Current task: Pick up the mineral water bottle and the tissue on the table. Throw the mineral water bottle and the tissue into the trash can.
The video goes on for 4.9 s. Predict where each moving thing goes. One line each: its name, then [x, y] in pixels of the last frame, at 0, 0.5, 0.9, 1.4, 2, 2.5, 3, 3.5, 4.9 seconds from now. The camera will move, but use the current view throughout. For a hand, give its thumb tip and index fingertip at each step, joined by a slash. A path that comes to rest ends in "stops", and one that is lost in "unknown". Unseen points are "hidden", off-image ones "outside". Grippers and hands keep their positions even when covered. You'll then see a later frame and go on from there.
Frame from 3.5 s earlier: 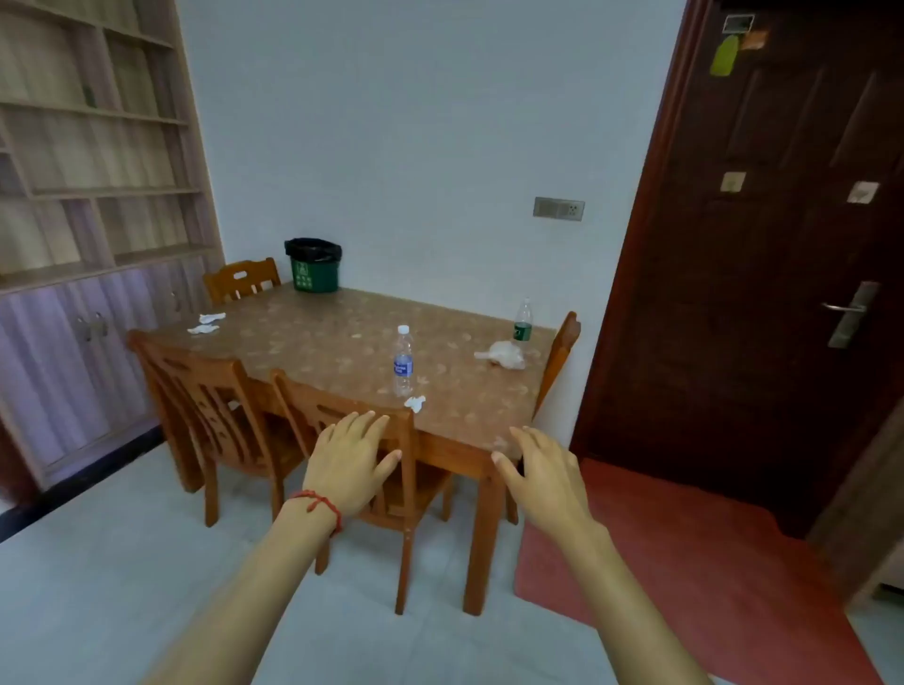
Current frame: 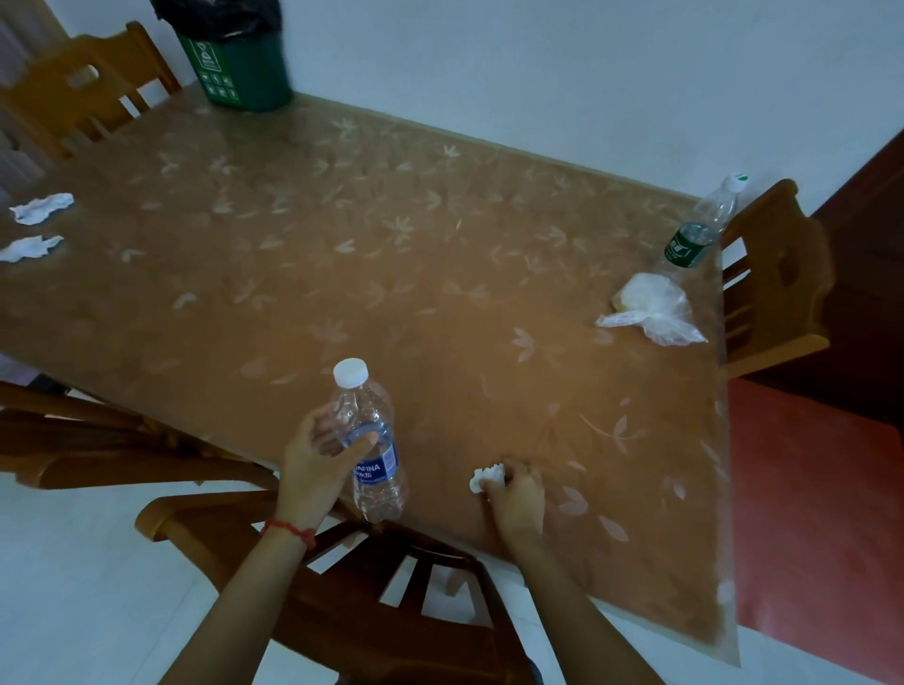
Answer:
clear water bottle with blue label: [370, 445] [361, 446] [344, 449] [224, 470] outside hidden hidden outside outside
small crumpled white tissue: [486, 477] [481, 480] [467, 447] [399, 423] [111, 569] outside outside outside outside
left hand: [372, 437]/[348, 408] [371, 436]/[351, 409] [352, 436]/[328, 405] [213, 453]/[168, 425] outside outside unknown
right hand: [476, 479]/[484, 481] [486, 473]/[485, 473] [472, 440]/[479, 432] [398, 416]/[403, 399] [62, 612]/[65, 567] outside outside outside outside

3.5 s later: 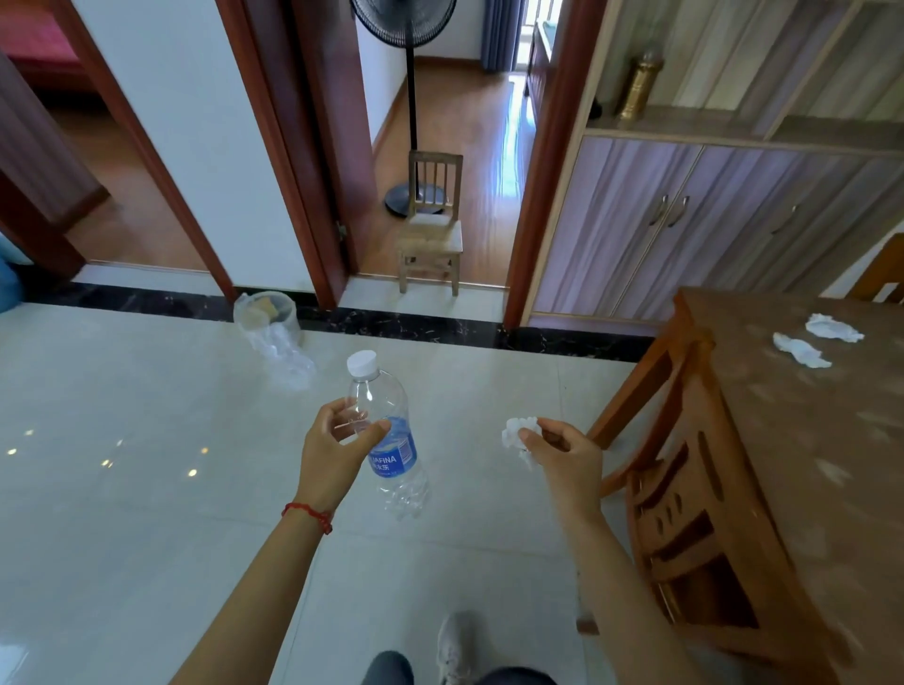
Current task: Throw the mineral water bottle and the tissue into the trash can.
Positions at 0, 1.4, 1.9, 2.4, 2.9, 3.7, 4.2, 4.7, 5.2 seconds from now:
clear water bottle with blue label: [387, 438] [500, 157] [584, 138] [644, 125] [715, 138] [898, 104] outside outside outside
small crumpled white tissue: [520, 436] [560, 189] [627, 176] [672, 184] [748, 185] outside outside outside outside
left hand: [382, 418]/[360, 398] [506, 142]/[493, 151] [590, 146]/[585, 138] [651, 139]/[654, 137] [719, 153]/[725, 149] [899, 124]/[901, 126] outside outside outside
right hand: [523, 426]/[530, 419] [562, 187]/[566, 186] [630, 179]/[631, 171] [672, 185]/[676, 183] [752, 182]/[757, 186] outside outside outside outside

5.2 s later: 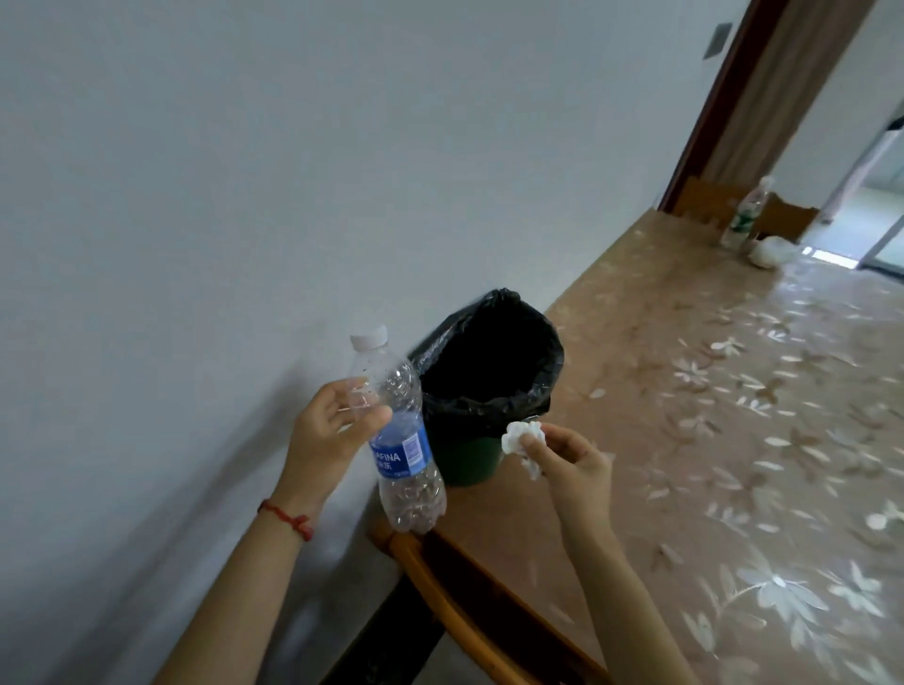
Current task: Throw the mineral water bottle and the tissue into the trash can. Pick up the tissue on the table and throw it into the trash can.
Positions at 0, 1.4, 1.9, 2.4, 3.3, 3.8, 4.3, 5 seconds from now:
clear water bottle with blue label: [398, 434] [486, 373] [486, 373] [486, 373] hidden hidden hidden hidden
small crumpled white tissue: [523, 441] [525, 356] hidden hidden hidden hidden hidden hidden
left hand: [386, 412]/[374, 380] [427, 350]/[421, 344] [419, 361]/[418, 355] [518, 404]/[522, 394] outside outside outside outside
right hand: [525, 433]/[528, 425] [526, 349]/[531, 343] [512, 351]/[526, 342] [608, 437]/[620, 431] outside outside outside outside

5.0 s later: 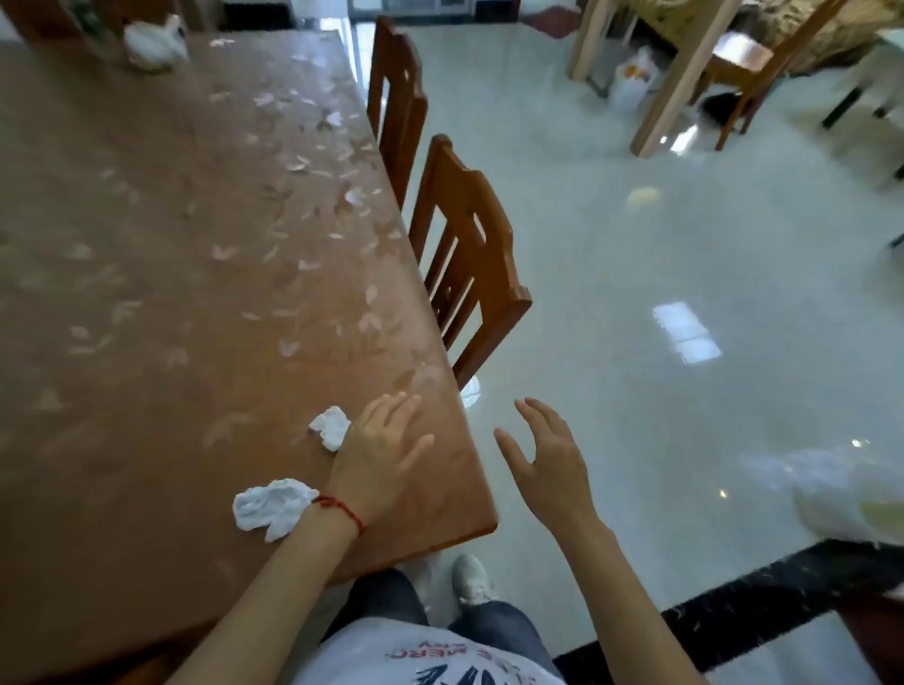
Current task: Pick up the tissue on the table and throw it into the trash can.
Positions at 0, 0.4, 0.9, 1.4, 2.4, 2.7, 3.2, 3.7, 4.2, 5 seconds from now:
crumpled white tissue: [273, 507] [273, 507] [273, 507] [281, 500] [270, 506] [257, 513] [262, 520] [279, 532] [291, 653] outside
long crumpled white tissue: [331, 427] [331, 427] [331, 427] [331, 427] [331, 427] [335, 430] [336, 444] [328, 438] [312, 515] outside
left hand: [433, 424]/[415, 404] [368, 472]/[330, 458] [285, 524]/[249, 521] [317, 497]/[255, 484] [270, 504]/[267, 512] [258, 509]/[256, 515] [256, 515]/[266, 522] [272, 531]/[290, 549] [281, 661]/[316, 677] outside
right hand: [496, 432]/[515, 400] [423, 418]/[420, 380] [372, 439]/[367, 407] [358, 411]/[359, 388] [352, 416]/[356, 402] [336, 438]/[341, 421] [342, 449]/[357, 447] [328, 451]/[334, 458] [315, 537]/[318, 537] outside

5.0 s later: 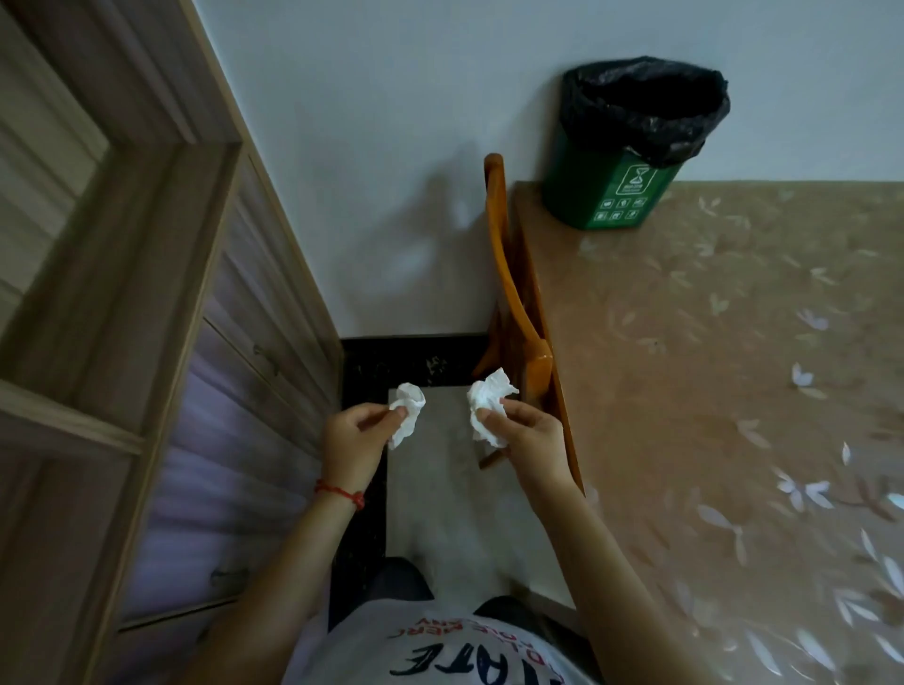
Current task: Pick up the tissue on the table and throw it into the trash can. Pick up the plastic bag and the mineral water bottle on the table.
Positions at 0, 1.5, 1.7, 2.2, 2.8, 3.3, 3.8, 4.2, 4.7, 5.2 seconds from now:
crumpled white tissue: [405, 411] [475, 130] [513, 103] [596, 70] hidden hidden hidden hidden hidden hidden
long crumpled white tissue: [490, 404] [545, 135] [578, 128] [641, 100] [663, 70] [610, 76] hidden hidden hidden hidden
left hand: [403, 406]/[403, 426] [473, 124]/[473, 130] [514, 106]/[507, 104] [598, 71]/[595, 67] [613, 55]/[616, 53] [595, 47]/[600, 46] [618, 91]/[626, 96] [608, 188]/[625, 195] [550, 335]/[576, 368] [474, 503]/[507, 531]
right hand: [478, 411]/[476, 411] [534, 140]/[532, 137] [567, 135]/[566, 133] [631, 114]/[629, 107] [651, 79]/[646, 84] [660, 73]/[680, 86] [651, 161]/[682, 178] [599, 255]/[628, 288] [485, 425]/[496, 480] [366, 558]/[347, 625]

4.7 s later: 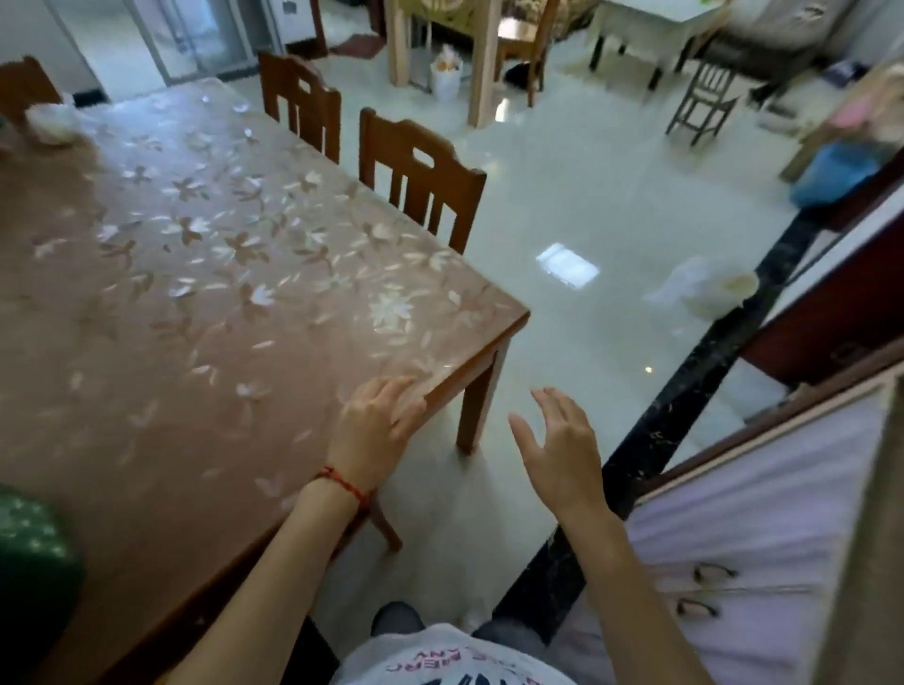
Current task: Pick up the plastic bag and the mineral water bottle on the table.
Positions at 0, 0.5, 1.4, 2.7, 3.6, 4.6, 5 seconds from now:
left hand: [423, 397]/[413, 384] [562, 389]/[549, 369] [652, 294]/[628, 295] [649, 108]/[620, 132] [553, 97]/[528, 126] [413, 37]/[399, 63] [361, 14]/[352, 42]
right hand: [512, 416]/[534, 389] [644, 431]/[670, 418] [728, 337]/[747, 344] [720, 116]/[718, 139] [590, 86]/[579, 99] [446, 22]/[446, 37] [392, 7]/[394, 26]

